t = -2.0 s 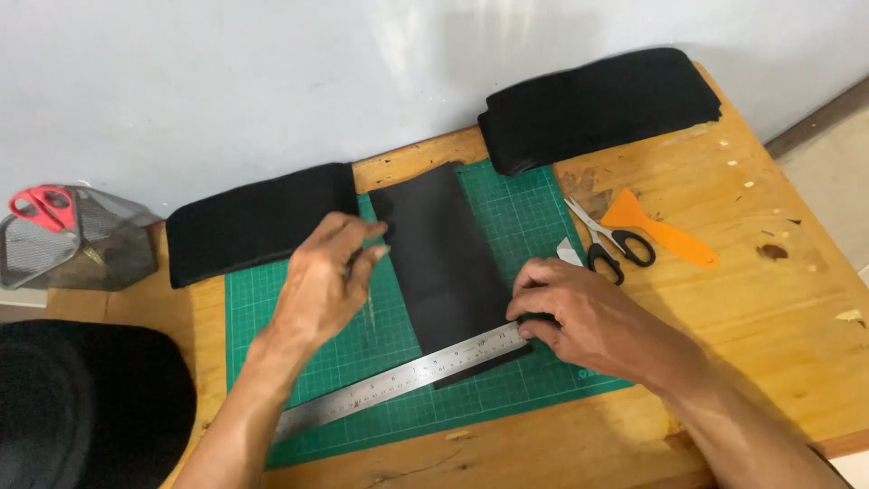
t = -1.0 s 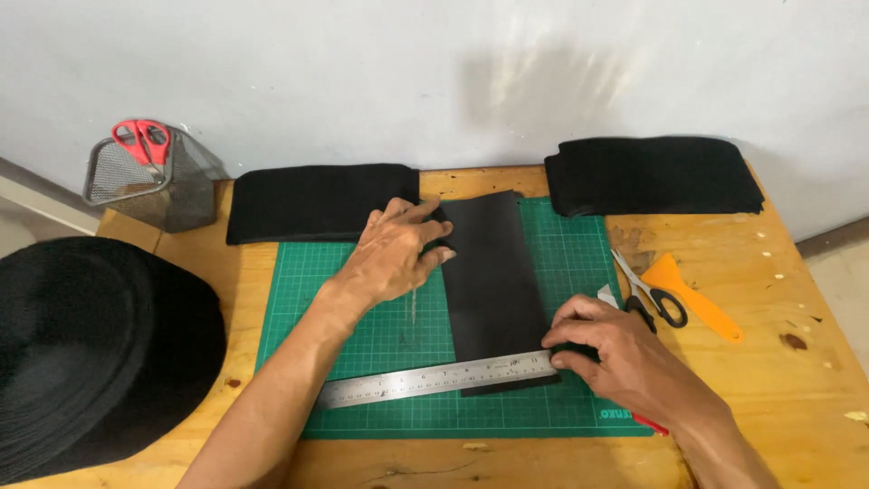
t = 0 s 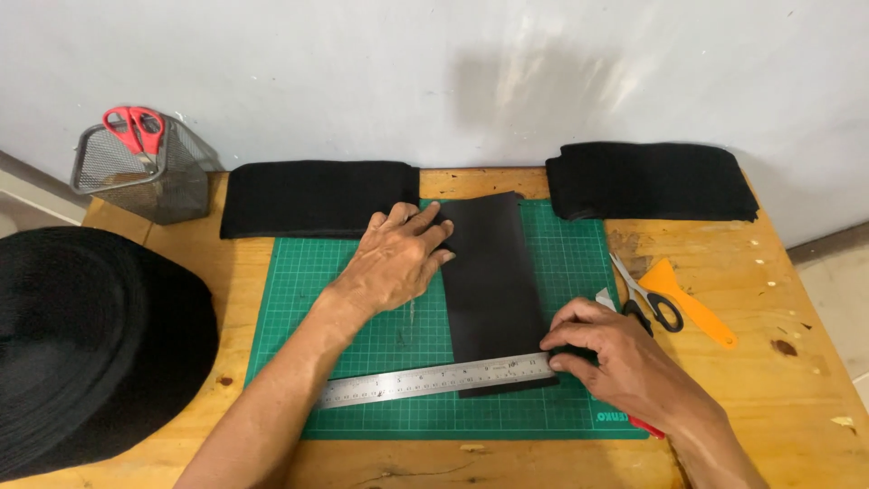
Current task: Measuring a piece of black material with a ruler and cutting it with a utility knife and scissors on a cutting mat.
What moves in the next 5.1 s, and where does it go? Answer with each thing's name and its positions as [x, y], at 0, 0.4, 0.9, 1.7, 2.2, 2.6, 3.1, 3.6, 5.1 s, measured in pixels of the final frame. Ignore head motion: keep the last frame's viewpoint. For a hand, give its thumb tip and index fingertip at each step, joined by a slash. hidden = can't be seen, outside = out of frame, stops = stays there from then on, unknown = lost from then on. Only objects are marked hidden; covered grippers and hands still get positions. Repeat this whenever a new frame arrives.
steel ruler: [422, 382] [424, 381] [433, 376] [438, 377] [438, 374] [439, 374] [426, 379] [431, 376] [418, 382]
left hand: [448, 256]/[448, 225] [448, 264]/[452, 226] [453, 383]/[455, 379] [451, 393]/[465, 375] [449, 394]/[465, 374] [450, 391]/[464, 371] [448, 390]/[458, 372] [448, 391]/[464, 367] [440, 385]/[469, 381]
right hand: [552, 361]/[538, 349] [553, 363]/[541, 349] [554, 364]/[545, 351] [578, 347]/[547, 337] [586, 333]/[574, 332] [557, 358]/[548, 355] [553, 357]/[543, 354] [560, 358]/[546, 355] [536, 363]/[551, 332]

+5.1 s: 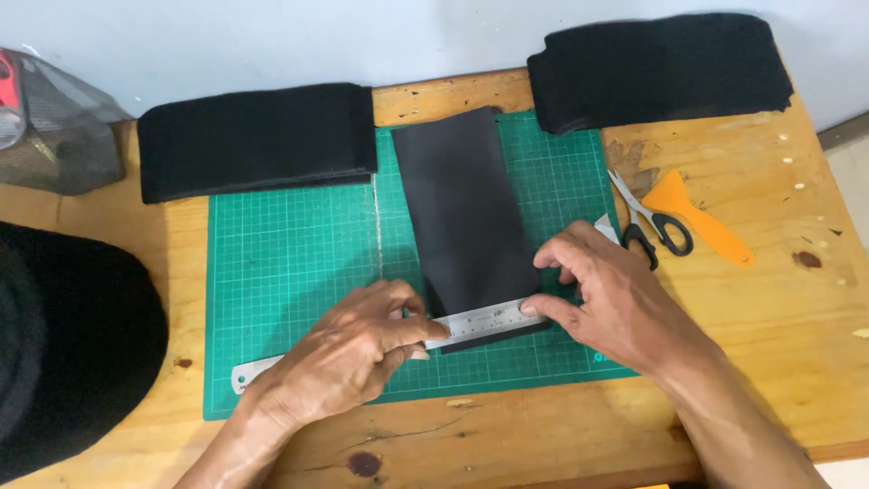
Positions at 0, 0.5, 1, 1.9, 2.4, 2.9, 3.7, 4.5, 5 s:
red utility knife: [649, 291] [649, 291] [649, 291] [640, 297] [522, 426] [489, 416] [481, 410] [485, 419] [486, 419]
left hand: [418, 346]/[449, 338] [403, 328]/[417, 351] [427, 326]/[451, 338] [431, 326]/[440, 333] [428, 328]/[440, 328] stops
right hand: [526, 307]/[542, 272] [523, 307]/[539, 271] [531, 305]/[545, 272] [636, 314]/[648, 258] [506, 419]/[519, 365] [475, 405]/[469, 377] [466, 397]/[463, 367] stops

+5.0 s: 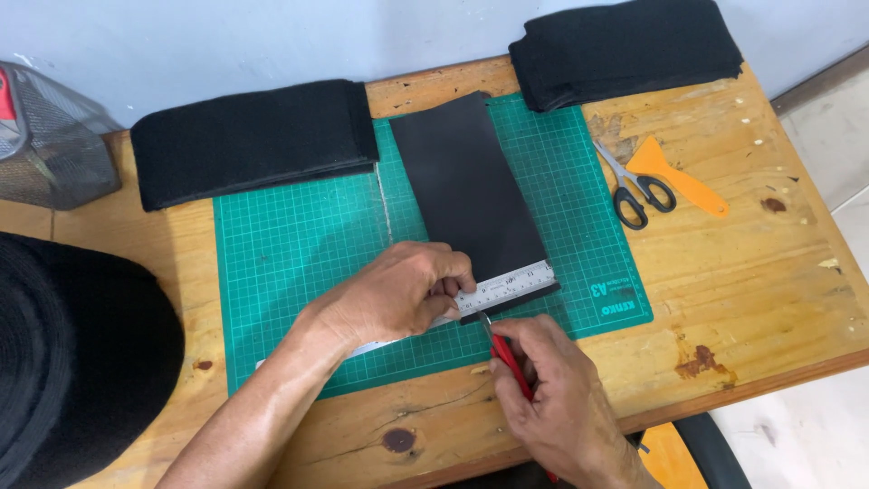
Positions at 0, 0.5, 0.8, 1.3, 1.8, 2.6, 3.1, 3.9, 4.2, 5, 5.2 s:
steel ruler: [410, 323] [409, 323] [409, 324] [409, 323] [410, 322] [422, 308] [420, 310] [404, 322] stops
right hand: [497, 360]/[493, 332] [499, 365]/[493, 332] [497, 368]/[493, 333] [499, 367]/[494, 335] [497, 369]/[490, 333] [511, 362]/[497, 329] [515, 364]/[494, 329] [497, 369]/[485, 326] [495, 367]/[483, 327] stops

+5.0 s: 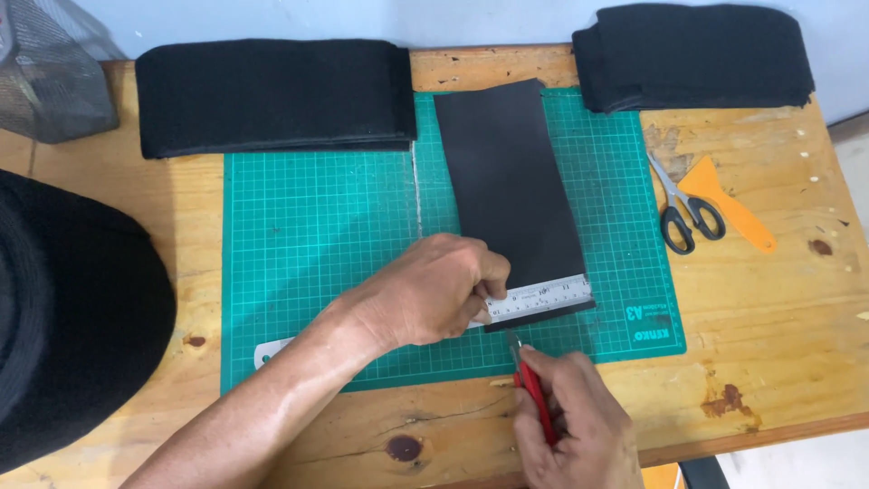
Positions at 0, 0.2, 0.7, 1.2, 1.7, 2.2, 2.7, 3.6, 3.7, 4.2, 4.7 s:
steel ruler: [425, 322] [424, 321] [426, 322] [432, 320] [433, 321] [433, 328] [428, 264] [417, 231] [418, 228] [424, 228] [424, 209]
black rectangular piece of material: [511, 202] [511, 202] [511, 202] [511, 202] [511, 202] [511, 202] [511, 202] [509, 232] [516, 237] [508, 240] [528, 251]
red utility knife: [538, 402] [539, 396] [641, 345] [672, 310] [697, 293] [705, 308] stops
left hand: [470, 290]/[489, 305] [475, 293]/[491, 304] [491, 330]/[485, 315] [489, 324]/[483, 322] [492, 318]/[489, 315] [473, 331]/[494, 292] [465, 230]/[461, 228] [427, 171]/[435, 161] [427, 165]/[432, 154] [431, 164]/[433, 140] [423, 153]/[425, 127]
right hand: [527, 387]/[518, 353] [529, 381]/[521, 349] [617, 335]/[639, 302] [649, 298]/[672, 260] [670, 286]/[692, 245] [616, 294]/[625, 245] [584, 278]/[589, 226] [541, 304]/[551, 241] [545, 300]/[548, 256] [588, 165]/[582, 136] [639, 343]/[633, 330]

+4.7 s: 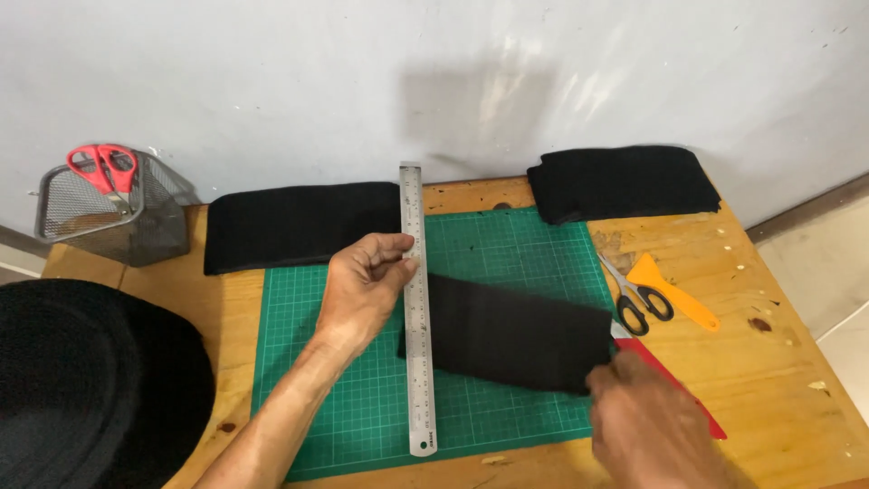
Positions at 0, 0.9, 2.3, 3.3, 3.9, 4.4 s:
steel ruler: [417, 303] [454, 329] [481, 298] [494, 293] [501, 293] [503, 295]
black rectangular piece of material: [509, 336] [484, 337] [486, 305] stops
left hand: [415, 261]/[416, 243] [458, 298]/[452, 256] [488, 284]/[470, 239] [507, 306]/[482, 242] [506, 311]/[492, 244] [518, 352]/[496, 248]
right hand: [610, 414]/[604, 403] [528, 378]/[536, 383] [490, 439]/[497, 384] [507, 438]/[513, 372] [520, 427]/[527, 387] [562, 388]/[551, 359]

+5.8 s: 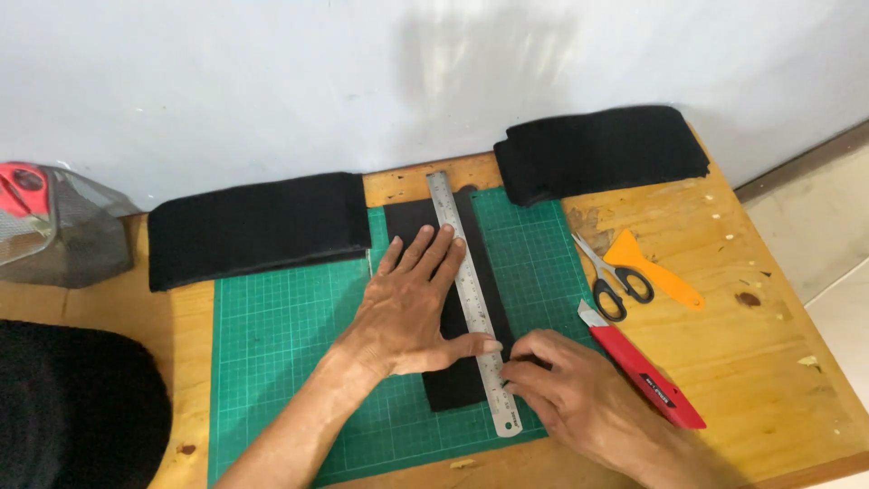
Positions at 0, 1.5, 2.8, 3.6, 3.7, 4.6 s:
left hand: [497, 344]/[462, 242] [486, 349]/[456, 248] [487, 361]/[461, 241] [484, 341]/[460, 250] stops
right hand: [512, 379]/[502, 377] [462, 200]/[446, 183] [529, 364]/[522, 383] [497, 378]/[505, 387] [499, 337]/[492, 336] [459, 195]/[450, 182]

